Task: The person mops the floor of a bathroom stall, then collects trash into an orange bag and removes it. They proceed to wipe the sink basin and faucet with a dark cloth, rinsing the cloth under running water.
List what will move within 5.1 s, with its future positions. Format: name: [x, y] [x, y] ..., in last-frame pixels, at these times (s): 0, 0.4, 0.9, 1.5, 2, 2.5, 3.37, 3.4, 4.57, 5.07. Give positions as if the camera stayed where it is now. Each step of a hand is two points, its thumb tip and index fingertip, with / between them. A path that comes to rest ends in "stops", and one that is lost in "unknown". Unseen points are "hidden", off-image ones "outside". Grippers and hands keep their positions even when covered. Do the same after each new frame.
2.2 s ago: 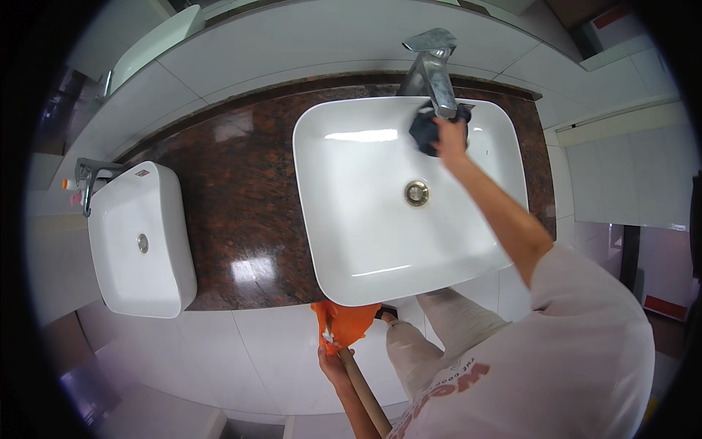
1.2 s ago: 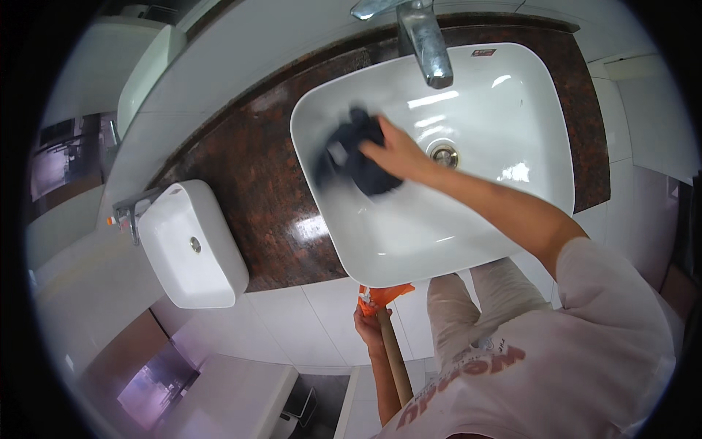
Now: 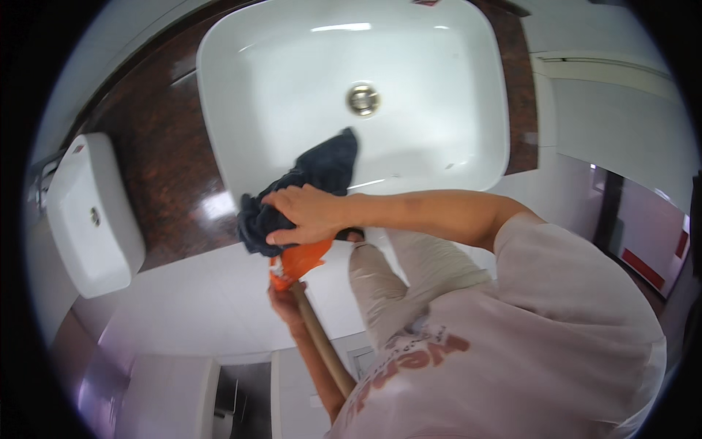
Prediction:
dark cloth: [298, 189] [461, 132] [457, 136] [359, 60] [393, 58] [371, 150] [358, 95] stops
orange plastic bag: [298, 261] [302, 259] [299, 253] [295, 269] [290, 277] [297, 249] stops
wooden-handled mop: [324, 346] [321, 341] [321, 335] [327, 341] [329, 345] [320, 334] [305, 316] [304, 315] [121, 311] [111, 403]
left hand: [268, 286]/[278, 270] [267, 285]/[277, 276] [270, 284]/[278, 274] [268, 289]/[276, 277] [273, 285]/[281, 273] [295, 267]/[286, 259] [301, 305]/[308, 305] [301, 304]/[308, 304] [158, 299]/[152, 276] [150, 371]/[127, 339]
right hand: [279, 241]/[278, 205] [477, 150]/[461, 137] [472, 165]/[462, 156] [338, 46]/[340, 30] [411, 53]/[390, 44] [380, 126]/[375, 118] outside outside [395, 112]/[389, 104] [418, 150]/[413, 145]

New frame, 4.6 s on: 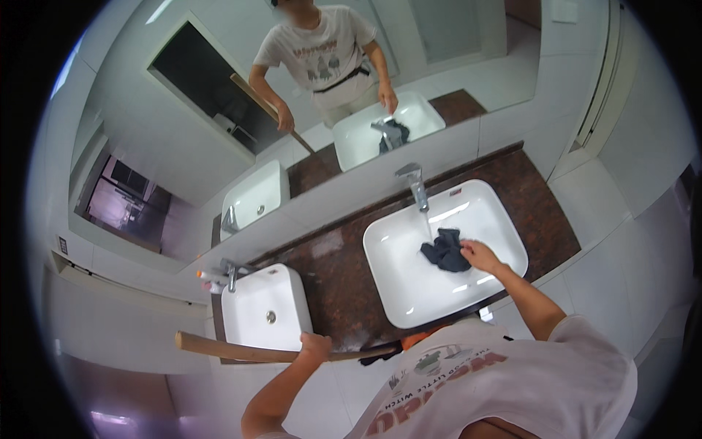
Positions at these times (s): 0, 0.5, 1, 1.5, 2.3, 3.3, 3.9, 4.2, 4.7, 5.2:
dark cloth: [445, 251] [445, 251] [445, 251] [445, 251] [445, 251] [447, 250] [449, 237] [424, 194] [428, 212] [430, 183]
wooden-handled mop: [287, 356] [279, 356] [279, 356] [405, 325] hidden [363, 381] [287, 352] [307, 356] hidden hidden
left hand: [322, 356]/[322, 344] [332, 340]/[331, 322] [147, 407]/[138, 369] [370, 365]/[375, 354] [375, 347]/[378, 343] [347, 384]/[349, 386] [253, 336]/[260, 341] [270, 345]/[274, 349] [289, 352]/[289, 353] [280, 348]/[276, 350]
right hand: [462, 250]/[460, 248] [482, 267]/[481, 266] [446, 268]/[444, 259] [381, 320]/[378, 317] [374, 375]/[366, 378] [460, 262]/[460, 252] [449, 226]/[447, 222] [421, 189]/[423, 179] [433, 226]/[428, 220] [415, 156]/[414, 154]

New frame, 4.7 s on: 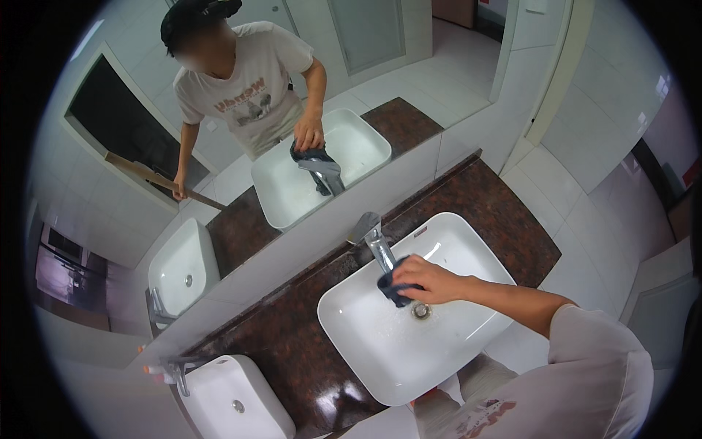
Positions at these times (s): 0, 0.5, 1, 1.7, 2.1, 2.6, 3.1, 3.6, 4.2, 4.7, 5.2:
dark cloth: [397, 283] [388, 238] [382, 252] [384, 267] [392, 246] [379, 230] [396, 242] [417, 284] [411, 294] [400, 335] [378, 352]
wooden-handled mop: hidden hidden hidden hidden hidden hidden [376, 411] [376, 411] [376, 411] outside outside
chrome faucet lever: [364, 227] [360, 228] [359, 238] [359, 238] [359, 238] [349, 245] [354, 234] [359, 227] stops
left hand: outside outside outside outside [312, 410]/[318, 408] [331, 255]/[346, 254] [335, 246]/[349, 257] [331, 284]/[344, 281] outside outside outside
right hand: [404, 295]/[396, 287] [360, 204]/[357, 200] [351, 304]/[343, 300] [383, 257]/[378, 251] [373, 219]/[370, 204] [348, 254]/[348, 241] [370, 223]/[373, 214] [421, 285]/[419, 278] [416, 309]/[415, 275] [411, 350]/[409, 329] [400, 377]/[383, 369]

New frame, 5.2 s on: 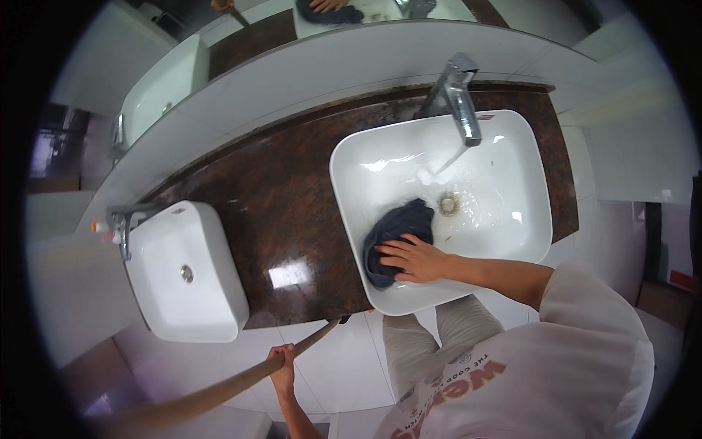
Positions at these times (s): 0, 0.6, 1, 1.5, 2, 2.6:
dark cloth: [395, 239] [395, 160] [486, 139] [518, 196] [487, 246] [388, 224]
wooden-handled mop: [252, 375] [263, 337] [278, 335] [247, 342] stops
left hand: [289, 347]/[288, 353] [285, 326]/[278, 325] [297, 331]/[276, 331] [335, 336]/[330, 335] [357, 256]/[347, 245] [351, 264]/[343, 258]
right hand: [397, 278]/[381, 262] [410, 188]/[391, 161] [484, 163]/[476, 145] [512, 220]/[514, 206] [475, 273]/[471, 266] [385, 260]/[373, 248]

